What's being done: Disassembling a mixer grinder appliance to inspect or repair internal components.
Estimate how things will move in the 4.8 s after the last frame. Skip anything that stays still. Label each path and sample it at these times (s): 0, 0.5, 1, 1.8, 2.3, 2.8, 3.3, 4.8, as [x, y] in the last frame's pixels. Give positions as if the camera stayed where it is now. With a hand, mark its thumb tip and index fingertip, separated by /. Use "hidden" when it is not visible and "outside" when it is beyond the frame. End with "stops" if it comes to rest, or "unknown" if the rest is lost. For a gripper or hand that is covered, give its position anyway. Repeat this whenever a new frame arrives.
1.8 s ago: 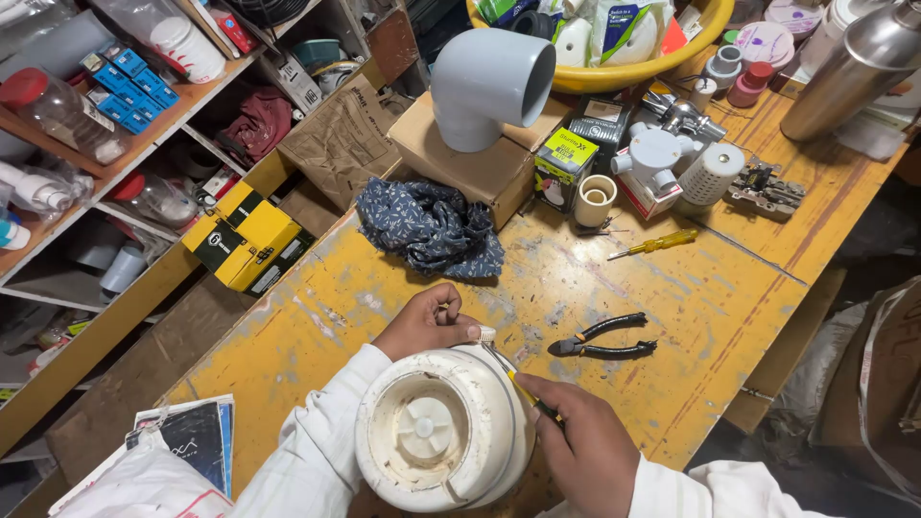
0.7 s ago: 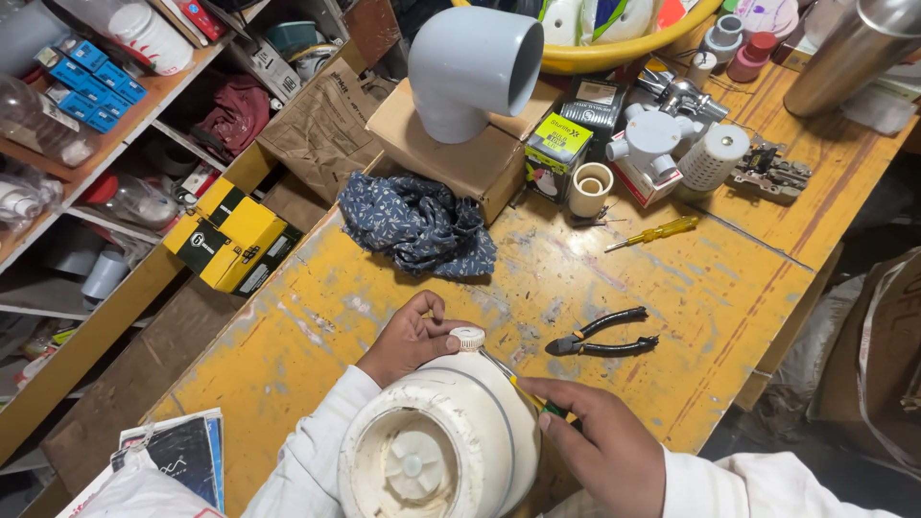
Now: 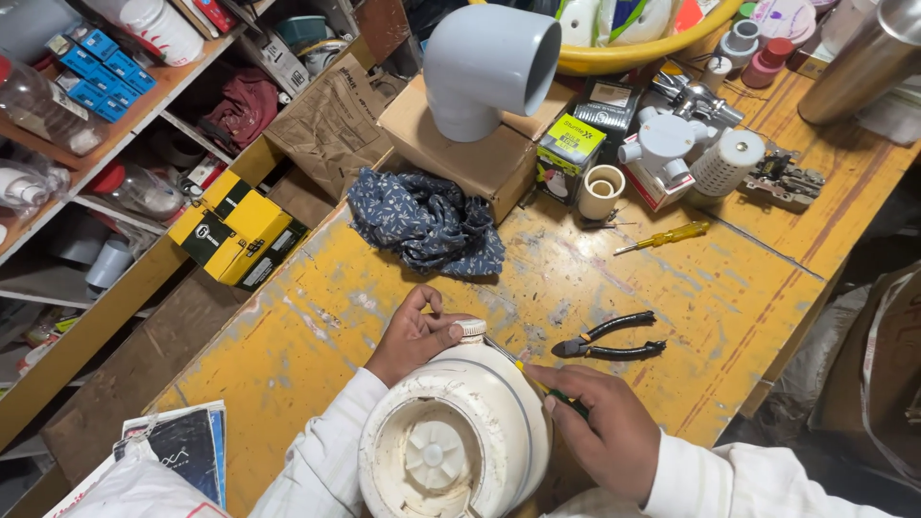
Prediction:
white mixer grinder body: [455, 432] [465, 422] [469, 421] [455, 432] [455, 448] [449, 413] [541, 362] [515, 366]
green-handled screwdriver with yellow sleeve: [543, 384] [551, 376] [557, 370] [526, 353] [504, 409] [515, 409] [614, 242] [494, 341]
small white ribbed knob: [469, 329] [466, 325] [469, 328] [439, 334] [401, 364] [427, 306] [422, 326] [434, 313]
left hand: [458, 329]/[441, 311] [456, 330]/[435, 312] [458, 332]/[439, 314] [432, 344]/[430, 313] [393, 374]/[392, 353] [422, 311]/[429, 294] [417, 344]/[402, 322] [416, 308]/[425, 305]
right hand: [553, 405]/[528, 370] [554, 393]/[540, 346] [563, 390]/[546, 350] [531, 369]/[518, 336] [512, 445]/[504, 384] [498, 469]/[496, 390] [615, 276]/[589, 255] [521, 352]/[500, 338]

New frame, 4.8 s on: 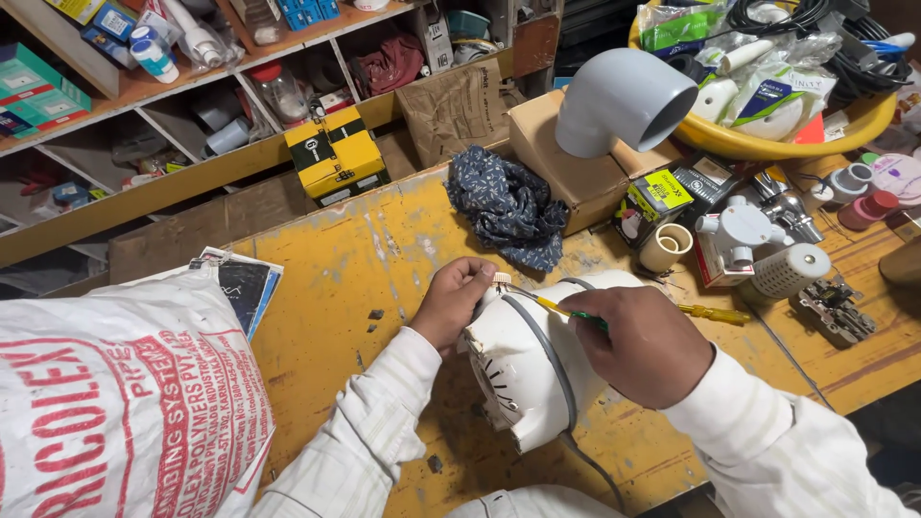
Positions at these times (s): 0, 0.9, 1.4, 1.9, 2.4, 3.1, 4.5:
white mixer grinder body: [547, 357] [539, 353] [544, 368] [539, 367] [542, 364] [546, 358] [588, 352]
green-handled screwdriver with yellow sleeve: [561, 311] [532, 292] [539, 303] [514, 308] [507, 312] [550, 301] [705, 401]
small white ribbed knob: [498, 282] [488, 281] [492, 290] [496, 289] [492, 285] [486, 288] [490, 328]
left hand: [487, 269]/[492, 272] [478, 267]/[490, 274] [475, 277]/[495, 283] [480, 279]/[484, 279] [478, 272]/[474, 275] [469, 274]/[464, 281] [490, 350]/[495, 322]
right hand: [582, 328]/[566, 312] [546, 305]/[535, 291] [557, 317]/[541, 298] [525, 321]/[522, 307] [523, 329]/[514, 318] [555, 317]/[549, 302] [668, 417]/[656, 401]

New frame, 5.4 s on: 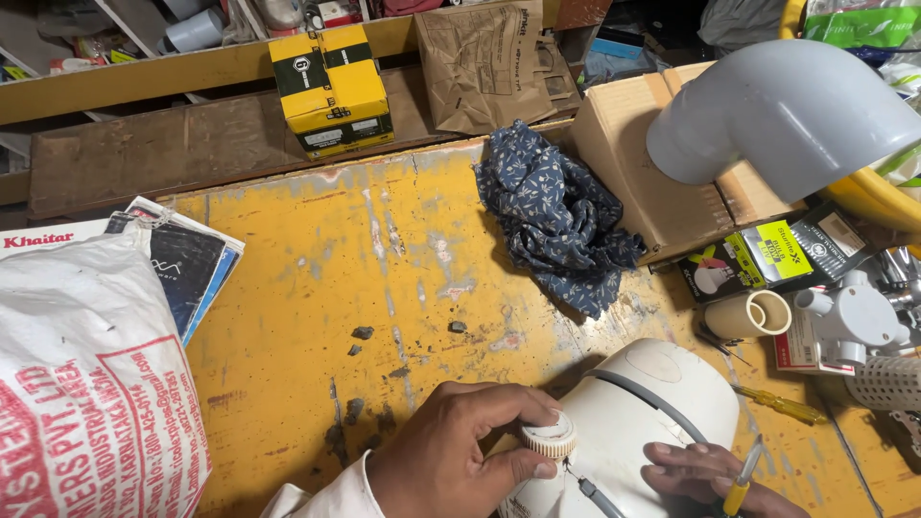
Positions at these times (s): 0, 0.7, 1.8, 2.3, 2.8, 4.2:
white mixer grinder body: [630, 435] [616, 464] [597, 487] [597, 486] [591, 486] [556, 494]
green-handled screwdriver with yellow sleeve: [737, 494] [724, 468] [694, 455] [701, 454] [703, 422] [511, 326]
small white ribbed knob: [548, 435] [544, 417] [533, 400] [536, 397] [525, 423] [501, 383]
left hand: [544, 468]/[551, 415] [530, 443]/[521, 412] [506, 392]/[522, 379] [510, 385]/[523, 377] [507, 462]/[508, 405] [481, 457]/[474, 402]
right hand: [718, 488]/[674, 468] [713, 489]/[707, 450] [682, 484]/[679, 457] [686, 487]/[685, 460] [669, 453]/[678, 412] [509, 376]/[506, 327]

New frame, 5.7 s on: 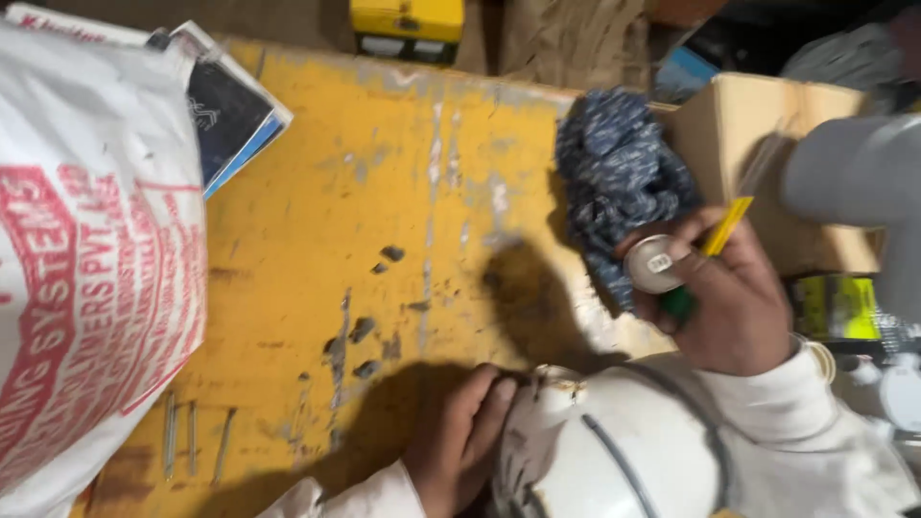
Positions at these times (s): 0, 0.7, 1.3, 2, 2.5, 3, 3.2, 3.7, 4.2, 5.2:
white mixer grinder body: [612, 446] [620, 428] [649, 498] [649, 498] [649, 498] [649, 498] [649, 498] [649, 498] [626, 508] [616, 482]
green-handled screwdriver with yellow sleeve: [712, 248] [792, 271] [844, 463] [826, 402] outside outside outside [827, 423] [758, 461] outside
small white ribbed knob: [656, 263] [702, 293] [549, 449] [483, 409] [364, 352] [282, 340] [292, 329] [259, 301] stops
grey PVC elbow pipe fitting: [863, 176] [863, 176] [863, 176] [764, 301] outside [890, 140] [876, 154] outside stops
left hand: [511, 392]/[520, 400] [516, 441]/[524, 363] [587, 476]/[611, 491] [450, 420]/[510, 412] [341, 369]/[375, 333] [283, 388]/[268, 328] [288, 375]/[286, 313] [441, 481]/[403, 386] outside/[541, 406] outside/[501, 420]
right hand: [693, 248]/[702, 235] [727, 307]/[754, 282] [735, 469]/[759, 414] [796, 400]/[789, 400] outside outside outside [805, 425]/[794, 409] [740, 463]/[719, 467] outside/[717, 484]

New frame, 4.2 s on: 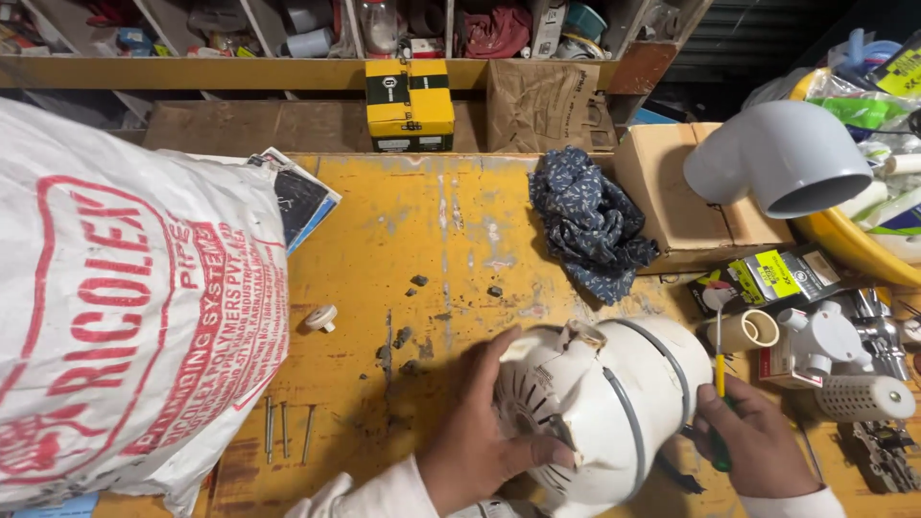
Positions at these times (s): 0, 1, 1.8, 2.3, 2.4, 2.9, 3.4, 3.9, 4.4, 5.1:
white mixer grinder body: [597, 406] [582, 382] [578, 386] [577, 385] [575, 384] [572, 384] [559, 372] [609, 358] [611, 352] [597, 376]
green-handled screwdriver with yellow sleeve: [719, 388] [707, 432] [682, 407] [696, 413] [709, 412] [698, 418] [670, 377] [648, 387] [653, 404] [607, 475]
left hand: [571, 462]/[517, 327] [506, 407]/[493, 338] [532, 412]/[519, 340] [529, 415]/[522, 342] [530, 417]/[526, 344] [525, 417]/[542, 372] [530, 411]/[548, 390] [582, 415]/[569, 349] [587, 402]/[569, 349] [544, 398]/[550, 378]
right hand: [704, 391]/[694, 403] [654, 442]/[676, 397] [648, 426]/[651, 399] [654, 426]/[663, 391] [665, 420]/[675, 389] [673, 407]/[667, 397] [655, 402]/[670, 367] [644, 412]/[649, 377] [646, 418]/[652, 394] [637, 480]/[623, 473]

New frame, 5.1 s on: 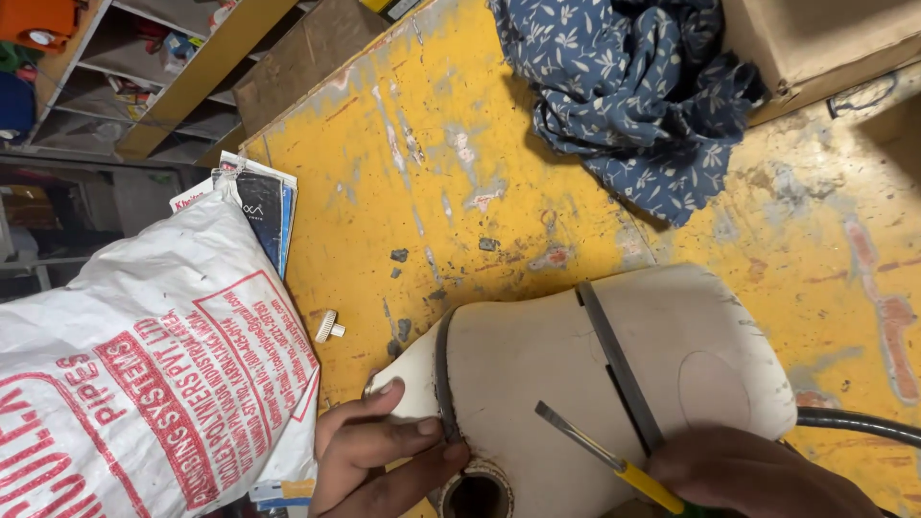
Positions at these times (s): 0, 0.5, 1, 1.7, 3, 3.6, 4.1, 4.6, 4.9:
white mixer grinder body: [583, 396] [596, 395] [596, 430] outside outside outside outside outside outside
green-handled screwdriver with yellow sleeve: [655, 492] [638, 502] [692, 499] outside [905, 402] [596, 416] [634, 439] hidden hidden
left hand: [470, 481]/[462, 461] [434, 485]/[433, 473] outside/[440, 505] outside/[378, 504] [183, 517]/[222, 322] outside/[207, 477] outside outside outside
right hand: [705, 501]/[685, 483] [712, 516]/[693, 512] outside/[731, 493] outside [755, 404]/[751, 363] [572, 419]/[568, 418] [614, 456]/[614, 399] unknown

